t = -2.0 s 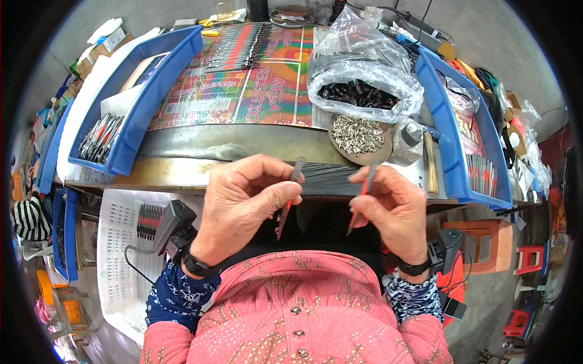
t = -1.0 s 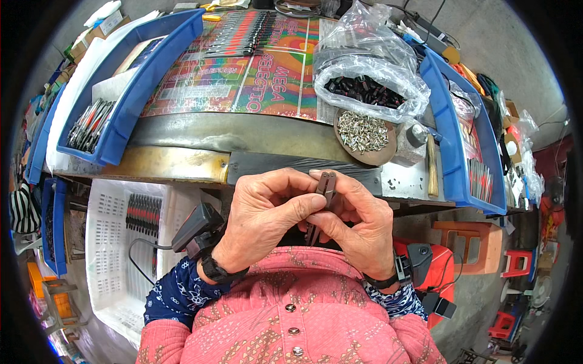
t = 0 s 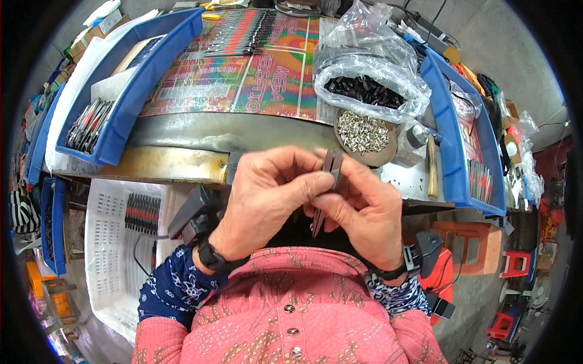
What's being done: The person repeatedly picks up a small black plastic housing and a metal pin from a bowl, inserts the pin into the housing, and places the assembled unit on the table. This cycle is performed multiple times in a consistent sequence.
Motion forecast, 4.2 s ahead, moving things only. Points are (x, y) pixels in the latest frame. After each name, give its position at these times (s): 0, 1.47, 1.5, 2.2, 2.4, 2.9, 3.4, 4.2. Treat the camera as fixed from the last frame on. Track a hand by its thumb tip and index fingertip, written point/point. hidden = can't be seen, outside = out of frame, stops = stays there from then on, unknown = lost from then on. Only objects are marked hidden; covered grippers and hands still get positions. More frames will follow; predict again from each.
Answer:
red and black metal tweezer arm: (322, 192) (328, 117) (328, 121) (309, 145) (310, 148) (308, 152) (305, 148) (307, 163)
red and black metal tweezer arm: (328, 195) (335, 120) (335, 126) (311, 147) (312, 150) (310, 154) (307, 149) (309, 165)
left hand: (325, 178)/(327, 175) (337, 92)/(339, 90) (337, 97)/(339, 95) (334, 150)/(332, 132) (331, 146)/(330, 135) (324, 158)/(325, 140) (317, 152)/(321, 134) (320, 168)/(322, 150)
right hand: (314, 197)/(318, 151) (329, 107)/(325, 75) (333, 109)/(327, 76) (338, 137)/(342, 124) (335, 142)/(340, 126) (382, 89)/(383, 83) (360, 88)/(371, 85) (365, 144)/(362, 125)

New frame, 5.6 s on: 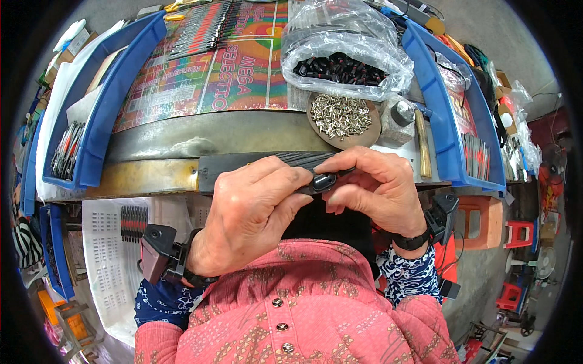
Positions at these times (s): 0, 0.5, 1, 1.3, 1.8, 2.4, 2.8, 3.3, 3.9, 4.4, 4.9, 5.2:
red and black metal tweezer arm: (297, 189) (294, 194) (288, 207) (291, 211) (293, 204) (297, 200) (288, 186) (281, 179) (286, 185) (300, 198) hidden hidden
red and black metal tweezer arm: (299, 191) (295, 195) (290, 208) (293, 212) (295, 205) (298, 201) (290, 187) (283, 180) (288, 186) (302, 199) hidden hidden
small black plastic housing: (322, 182) (316, 187) (314, 200) (312, 208) (315, 199) (320, 194) (314, 178) (308, 170) (312, 176) (319, 192) stops
small silver metal pin: hidden hidden hidden hidden hidden hidden hidden hidden (350, 152) (329, 185) (323, 187) (321, 185)
left hand: (301, 198)/(306, 180) (299, 204)/(302, 184) (300, 212)/(299, 194) (296, 215)/(298, 203) (299, 209)/(301, 194) (304, 202)/(306, 187) (300, 191)/(299, 172) (291, 179)/(295, 162) (295, 191)/(293, 172) (305, 206)/(306, 189) stops
right hand: (327, 193)/(319, 174) (319, 193)/(314, 175) (321, 205)/(316, 189) (317, 210)/(311, 198) (320, 204)/(314, 189) (322, 200)/(318, 181) (359, 159)/(364, 139) (350, 157)/(355, 132) (356, 152)/(358, 143) (332, 187)/(339, 180) (327, 188)/(331, 178) (327, 188)/(334, 179)

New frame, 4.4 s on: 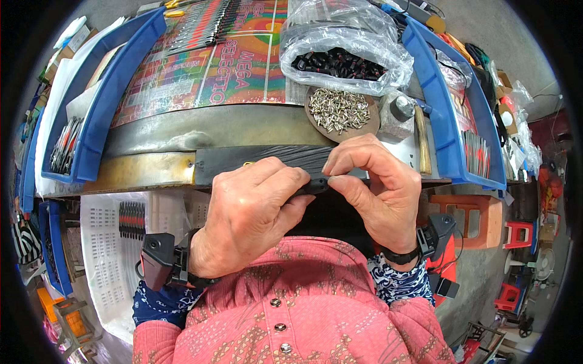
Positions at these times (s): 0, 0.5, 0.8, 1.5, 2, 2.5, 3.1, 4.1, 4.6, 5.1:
red and black metal tweezer arm: (297, 192) hidden hidden hidden hidden hidden (293, 169) (290, 178) (293, 187) (296, 189)
red and black metal tweezer arm: (299, 193) hidden hidden hidden hidden hidden (295, 170) (291, 179) (295, 188) (297, 190)
small black plastic housing: (316, 186) (315, 187) (313, 185) (315, 179) (317, 180) (317, 185) (308, 165) (313, 169) (315, 179) (315, 180)
small silver metal pin: hidden hidden hidden hidden hidden hidden hidden (346, 159) (323, 173) (323, 174)
left hand: (302, 200)/(302, 183) (302, 203)/(302, 187) (302, 203)/(301, 187) (299, 190)/(304, 174) (298, 191)/(304, 174) (302, 194)/(308, 178) (292, 177)/(293, 160) (296, 187)/(293, 169) (302, 195)/(298, 179) (303, 196)/(300, 181)
right hand: (329, 180)/(336, 173) (324, 182)/(328, 172) (324, 182)/(331, 172) (324, 177)/(324, 168) (326, 176)/(319, 171) (319, 173)/(321, 174) (348, 148)/(349, 131) (348, 161)/(354, 152) (326, 181)/(334, 170) (323, 181)/(333, 172)

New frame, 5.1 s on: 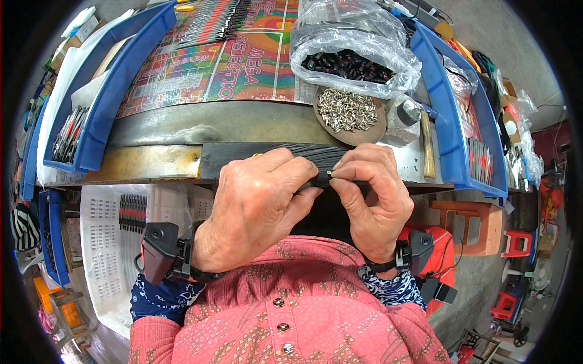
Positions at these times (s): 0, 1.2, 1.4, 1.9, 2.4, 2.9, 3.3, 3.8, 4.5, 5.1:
left hand: (309, 194)/(307, 179) (301, 185)/(301, 175) (302, 186)/(302, 175) (306, 185)/(307, 172) (302, 190)/(304, 177) (304, 190)/(304, 176) (300, 195)/(303, 177) (305, 189)/(306, 172) (300, 188)/(306, 174) (301, 186)/(306, 174)
right hand: (330, 180)/(340, 172) (322, 180)/(324, 155) (332, 167)/(318, 158) (322, 167)/(321, 168) (322, 173)/(317, 172) (324, 174)/(319, 168) (326, 182)/(316, 171) (328, 174)/(319, 163) (321, 172)/(314, 173) (321, 170)/(317, 173)

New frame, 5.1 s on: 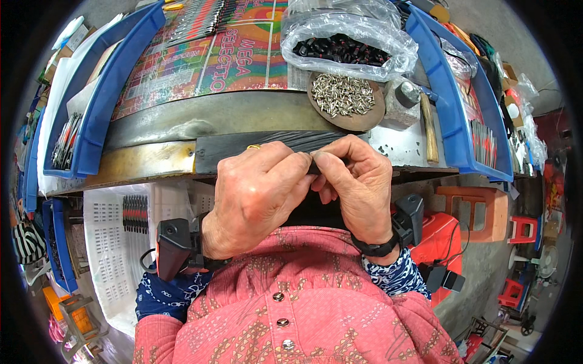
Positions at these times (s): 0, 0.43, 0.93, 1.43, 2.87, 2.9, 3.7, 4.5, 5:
red and black metal tweezer arm: hidden (294, 173) (294, 173) (293, 172) (186, 46) stops
red and black metal tweezer arm: hidden (296, 174) (296, 173) (295, 173) (187, 46) stops
small black plastic housing: (313, 167) (310, 167) (311, 170) (313, 165) (202, 40) stops
left hand: (299, 175)/(303, 162) (299, 177)/(298, 167) (298, 178)/(302, 165) (298, 176)/(296, 165) (190, 52)/(193, 41) (192, 52)/(195, 41) (193, 46)/(196, 37) (84, 123)/(83, 119) (88, 125)/(84, 129)
right hand: (318, 157)/(315, 160) (319, 156)/(311, 158) (316, 158)/(311, 161) (328, 150)/(314, 161) (334, 151)/(331, 145) (333, 152)/(331, 145) (338, 156)/(336, 149) (345, 142)/(342, 140) (349, 150)/(345, 149)

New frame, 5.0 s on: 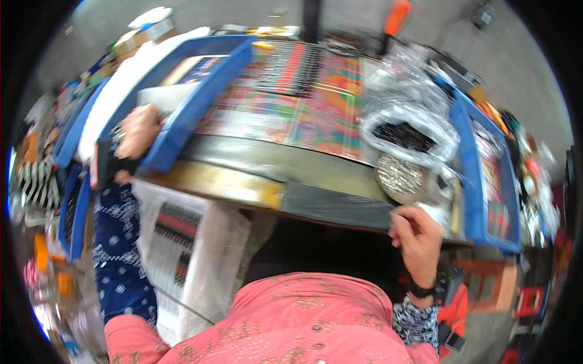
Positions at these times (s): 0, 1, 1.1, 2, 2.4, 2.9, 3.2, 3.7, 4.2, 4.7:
red and black metal tweezer arm: hidden hidden hidden (263, 149) (327, 202) (355, 231) (359, 235) (366, 241) stops
red and black metal tweezer arm: hidden hidden hidden (490, 209) (478, 222) (388, 241) (376, 240) (372, 243) stops
left hand: (158, 122)/(152, 123) (139, 112)/(137, 111) (137, 107)/(136, 105) (263, 139)/(269, 129) (336, 199)/(340, 183) (363, 228)/(365, 212) (367, 230)/(368, 223) (369, 234)/(369, 232) stops
right hand: (396, 217)/(393, 216) (484, 198)/(482, 191) (481, 197)/(479, 188) (490, 198)/(491, 201) (474, 212)/(478, 217) (380, 242)/(381, 219) (364, 245)/(370, 210) (360, 247)/(367, 212) stops

